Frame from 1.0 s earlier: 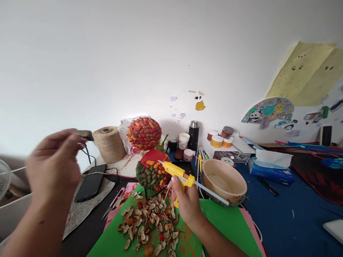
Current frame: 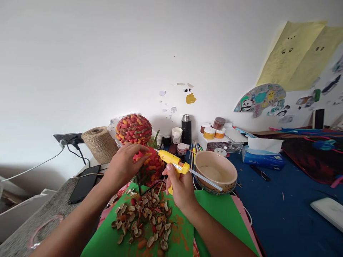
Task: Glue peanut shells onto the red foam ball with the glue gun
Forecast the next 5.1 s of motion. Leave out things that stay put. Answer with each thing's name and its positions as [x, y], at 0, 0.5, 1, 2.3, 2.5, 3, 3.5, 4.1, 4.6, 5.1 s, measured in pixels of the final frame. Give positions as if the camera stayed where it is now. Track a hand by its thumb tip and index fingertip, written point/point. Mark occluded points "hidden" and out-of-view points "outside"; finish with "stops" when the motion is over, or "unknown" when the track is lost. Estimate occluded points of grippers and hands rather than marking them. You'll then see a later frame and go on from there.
yellow hot glue gun: [174, 162] [172, 161] [169, 162] [166, 165] [166, 165] [166, 166] [167, 166] [167, 165] [168, 165] [165, 167]
left hand: [148, 153]/[149, 153] [149, 155]/[149, 157] [148, 154]/[148, 158] [146, 155]/[147, 157] [147, 156]/[148, 157] [146, 155]/[148, 158] [146, 153]/[146, 155] [147, 155]/[147, 160] [142, 175]/[143, 178] [142, 221]/[140, 228]
right hand: [169, 162]/[164, 174] [166, 162]/[160, 175] [163, 163]/[159, 177] [160, 167]/[157, 181] [159, 167]/[157, 180] [159, 167]/[156, 180] [160, 167]/[156, 180] [160, 167]/[158, 183] [160, 167]/[158, 178] [157, 169]/[156, 182]

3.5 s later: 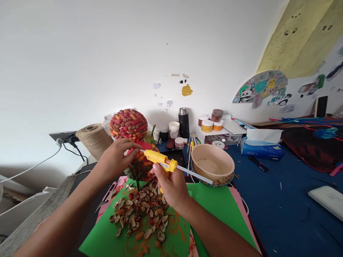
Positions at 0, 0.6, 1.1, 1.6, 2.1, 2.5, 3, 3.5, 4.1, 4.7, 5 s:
green-painted peanut shell: hidden hidden hidden hidden hidden hidden [116, 183] [113, 162] [113, 165] [113, 167] [113, 173]
left hand: [140, 148]/[141, 151] [141, 151]/[142, 155] [135, 171]/[138, 173] [138, 215]/[136, 222] [143, 229]/[141, 239] [143, 231]/[142, 238] [118, 184]/[119, 186] [120, 162]/[121, 167] [119, 164]/[121, 168] [112, 164]/[116, 170] [115, 169]/[118, 175]
right hand: [153, 162]/[151, 175] [153, 162]/[153, 178] [153, 162]/[152, 174] [150, 164]/[151, 177] [150, 167]/[153, 182] [150, 168]/[150, 177] [151, 166]/[151, 176] [155, 163]/[154, 172] [156, 161]/[154, 169] [157, 162]/[153, 168] [159, 160]/[155, 165]

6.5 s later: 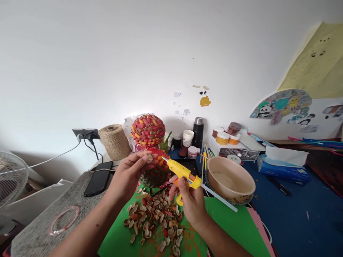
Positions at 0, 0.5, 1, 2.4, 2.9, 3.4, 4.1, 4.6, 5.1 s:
yellow hot glue gun: [183, 173] [183, 173] [180, 171] [171, 168] [171, 168] [172, 169] [174, 168] [184, 160] [186, 160]
green-painted peanut shell: [151, 157] [161, 157] [159, 158] [152, 154] [154, 156] [153, 156] [153, 156] [167, 176] [174, 196]
left hand: [151, 154]/[152, 154] [164, 156]/[162, 153] [160, 157]/[160, 154] [155, 154]/[151, 152] [157, 155]/[153, 154] [156, 155]/[153, 154] [155, 154]/[152, 153] [168, 178]/[168, 177] [176, 198]/[177, 197]
right hand: [180, 177]/[169, 182] [179, 177]/[167, 183] [176, 174]/[166, 180] [165, 171]/[162, 182] [164, 171]/[161, 180] [165, 172]/[163, 181] [170, 170]/[164, 181] [187, 160]/[168, 167] [191, 158]/[171, 163]

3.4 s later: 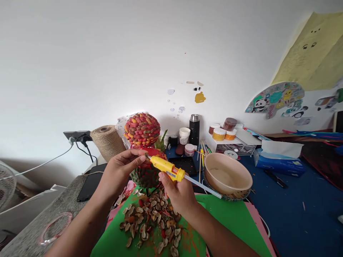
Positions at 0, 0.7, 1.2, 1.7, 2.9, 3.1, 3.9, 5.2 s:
yellow hot glue gun: [168, 168] [169, 167] [179, 159] [182, 158] [170, 167] stops
green-painted peanut shell: [146, 156] [147, 155] [161, 176] [169, 196] [146, 156] [147, 157] stops
left hand: [149, 155]/[147, 154] [148, 154]/[146, 153] [162, 178]/[163, 177] [171, 198]/[172, 197] [149, 155]/[146, 154] stops
right hand: [160, 171]/[159, 181] [164, 170]/[160, 181] [182, 158]/[163, 166] [186, 155]/[166, 162] [166, 170]/[157, 182] [165, 170]/[158, 183] [164, 171]/[161, 183] [164, 170]/[160, 180]

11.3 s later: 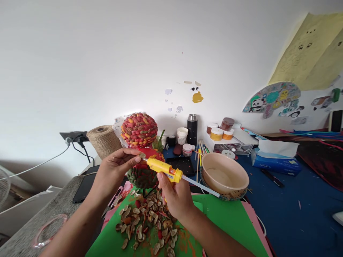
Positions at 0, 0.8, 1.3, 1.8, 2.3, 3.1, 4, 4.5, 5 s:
green-painted peanut shell: [143, 156] [143, 156] [142, 155] [141, 155] [141, 155] [121, 145] [124, 157] [126, 160] [128, 165]
left hand: [144, 156]/[140, 154] [145, 157]/[140, 154] [142, 156]/[138, 153] [142, 155]/[138, 153] [142, 155]/[137, 153] [120, 144]/[114, 143] [125, 157]/[126, 158] [126, 162]/[126, 162] [129, 165]/[127, 166]
right hand: [158, 172]/[156, 185] [158, 172]/[155, 186] [158, 172]/[157, 187] [158, 172]/[157, 186] [158, 172]/[157, 186] [160, 171]/[160, 187] [162, 169]/[163, 185] [158, 171]/[162, 188] [155, 173]/[159, 189]

